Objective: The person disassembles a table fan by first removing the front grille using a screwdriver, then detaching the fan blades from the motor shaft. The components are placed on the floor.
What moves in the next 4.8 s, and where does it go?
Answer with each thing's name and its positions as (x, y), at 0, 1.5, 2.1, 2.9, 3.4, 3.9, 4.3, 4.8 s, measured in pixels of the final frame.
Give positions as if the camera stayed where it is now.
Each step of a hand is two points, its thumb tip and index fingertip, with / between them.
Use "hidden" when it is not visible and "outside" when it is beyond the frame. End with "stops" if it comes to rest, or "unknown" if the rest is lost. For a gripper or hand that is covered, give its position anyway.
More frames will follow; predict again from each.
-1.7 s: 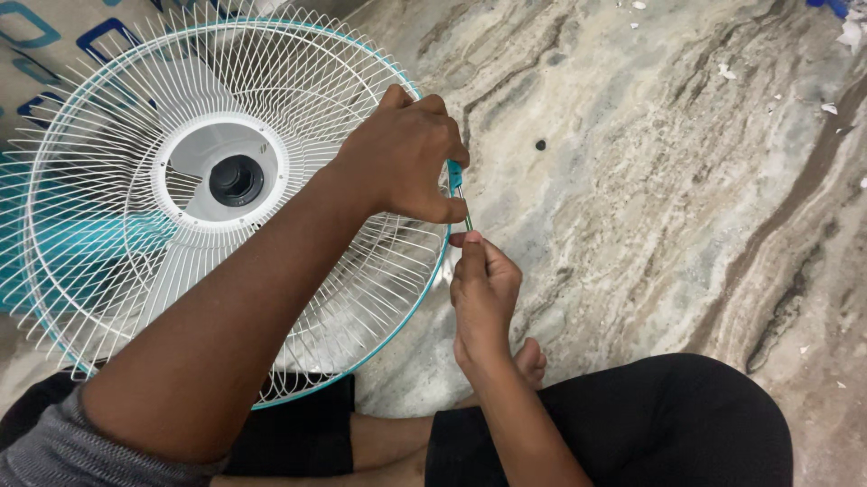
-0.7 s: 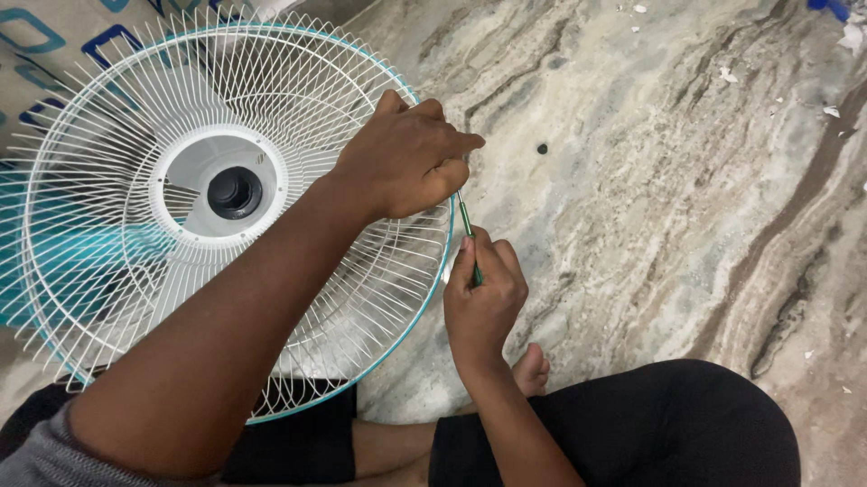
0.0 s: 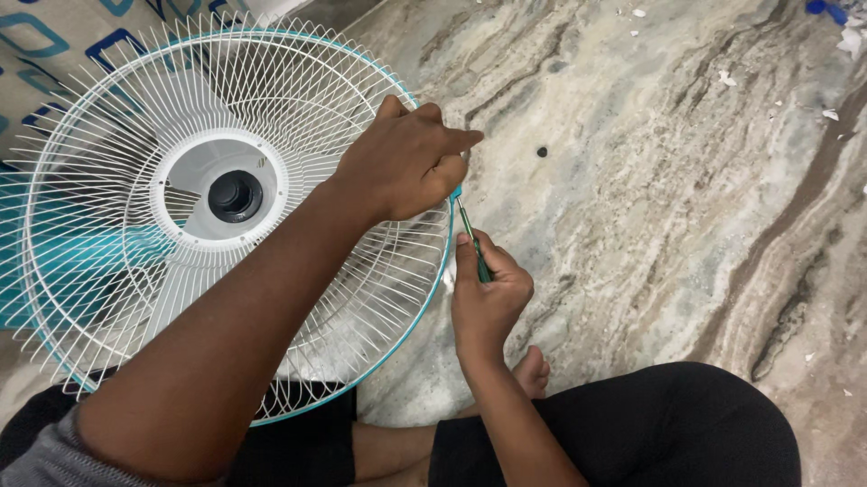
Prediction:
right hand: (460, 233)/(461, 227) (463, 233)/(458, 231) (468, 261)/(464, 250) (471, 259)/(458, 257) (475, 258)/(454, 257) (476, 256)/(457, 256) (473, 257)/(456, 257) (460, 256)/(457, 245)

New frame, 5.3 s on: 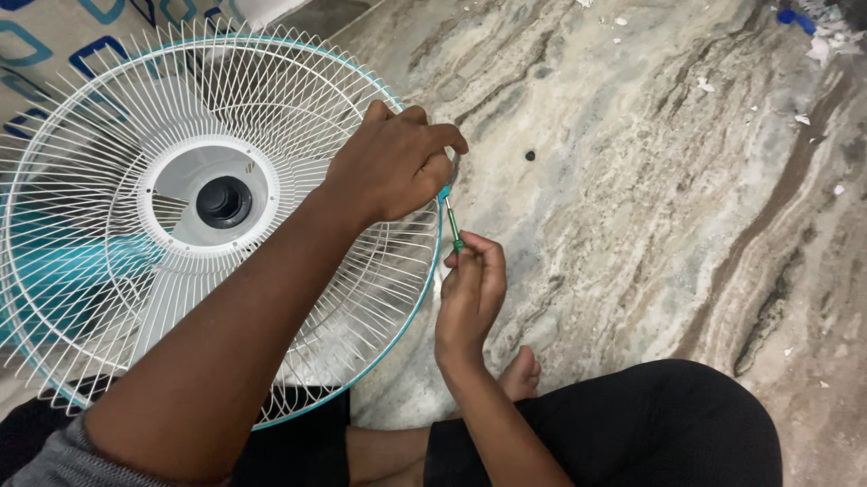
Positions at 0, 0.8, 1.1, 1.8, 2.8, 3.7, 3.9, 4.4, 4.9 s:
left hand: (437, 164)/(456, 156) (439, 163)/(457, 156) (437, 162)/(455, 158) (438, 164)/(448, 163) (438, 162)/(449, 163) (437, 166)/(446, 165) stops
right hand: (467, 250)/(459, 233) (452, 248)/(461, 238) (472, 246)/(445, 248) (451, 246)/(446, 234) (452, 256)/(461, 233) (444, 238)/(443, 232) (450, 238)/(445, 230) (448, 241)/(450, 227) (454, 252)/(453, 226)

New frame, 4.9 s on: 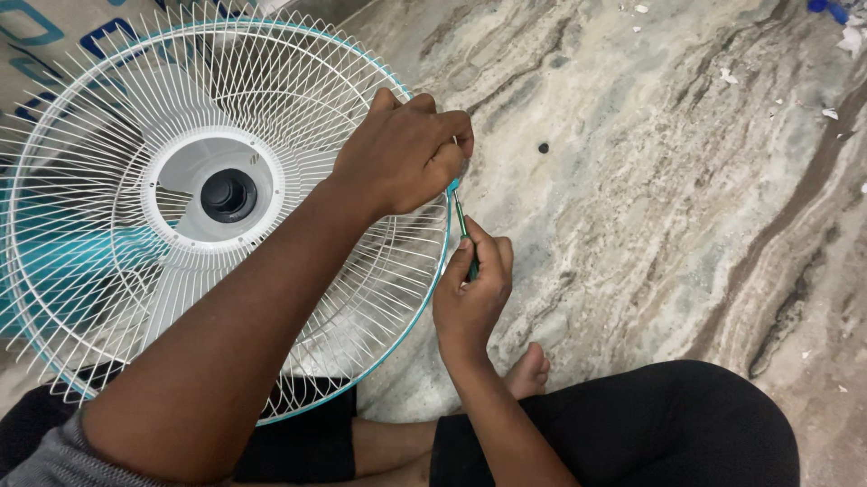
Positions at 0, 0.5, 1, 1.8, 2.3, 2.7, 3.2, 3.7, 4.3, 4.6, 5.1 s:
right hand: (463, 244)/(462, 218) (455, 234)/(467, 222) (463, 231)/(462, 230) (460, 232)/(455, 238) (455, 242)/(463, 238) stops

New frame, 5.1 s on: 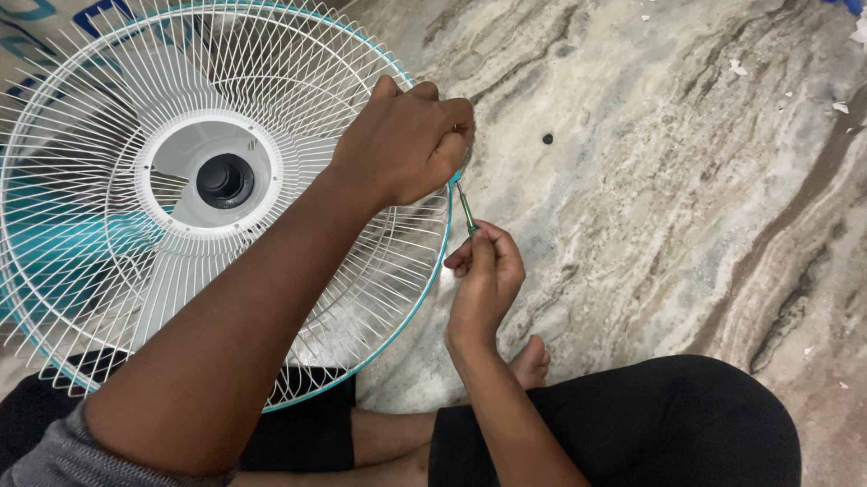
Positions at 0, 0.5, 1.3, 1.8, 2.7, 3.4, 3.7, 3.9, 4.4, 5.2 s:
right hand: (481, 231)/(467, 222) (462, 239)/(474, 221) (461, 234)/(467, 220) (464, 228)/(468, 221) (463, 230)/(460, 226) (466, 232)/(465, 225) (469, 237)/(468, 224) (457, 236)/(474, 221) (457, 235)/(464, 229) (450, 236)/(467, 223)

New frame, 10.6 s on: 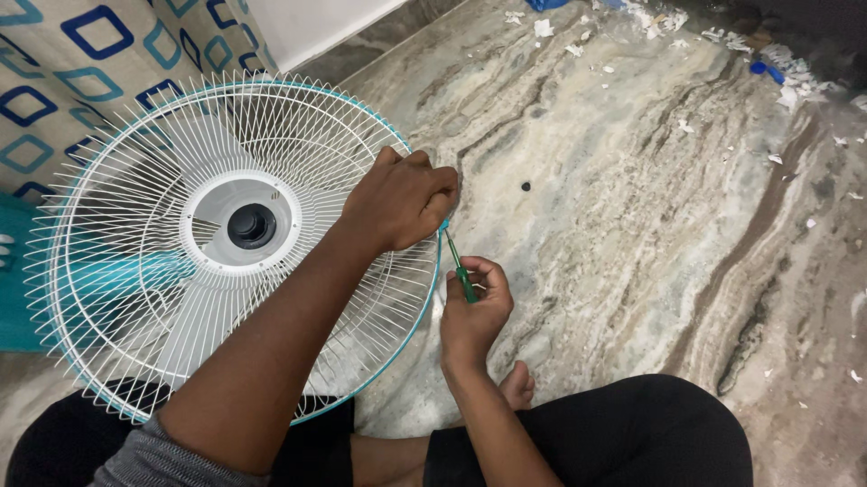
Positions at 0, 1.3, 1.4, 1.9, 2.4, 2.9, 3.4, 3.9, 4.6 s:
white wire front fan grille with teal rim: (241, 222) (240, 227) (237, 229) (231, 225) (224, 224) (232, 223) (262, 197) (411, 156) (602, 117)
small green screwdriver: (459, 268) (465, 236) (451, 240) (441, 234) (441, 226) (448, 226) (487, 206) (630, 192) hidden
left hand: (442, 203)/(443, 203) (35, 225)/(64, 222) (13, 234)/(59, 223) outside/(34, 210) outside/(25, 216) outside/(25, 209) outside/(49, 176) (162, 136)/(195, 122) (447, 49)/(448, 59)
right hand: (448, 274)/(459, 262) (427, 262)/(449, 231) (419, 257)/(439, 229) (386, 255)/(436, 228) (388, 248)/(436, 217) (394, 247)/(439, 220) (436, 230)/(477, 201) (582, 207)/(613, 185) (715, 194)/(731, 181)

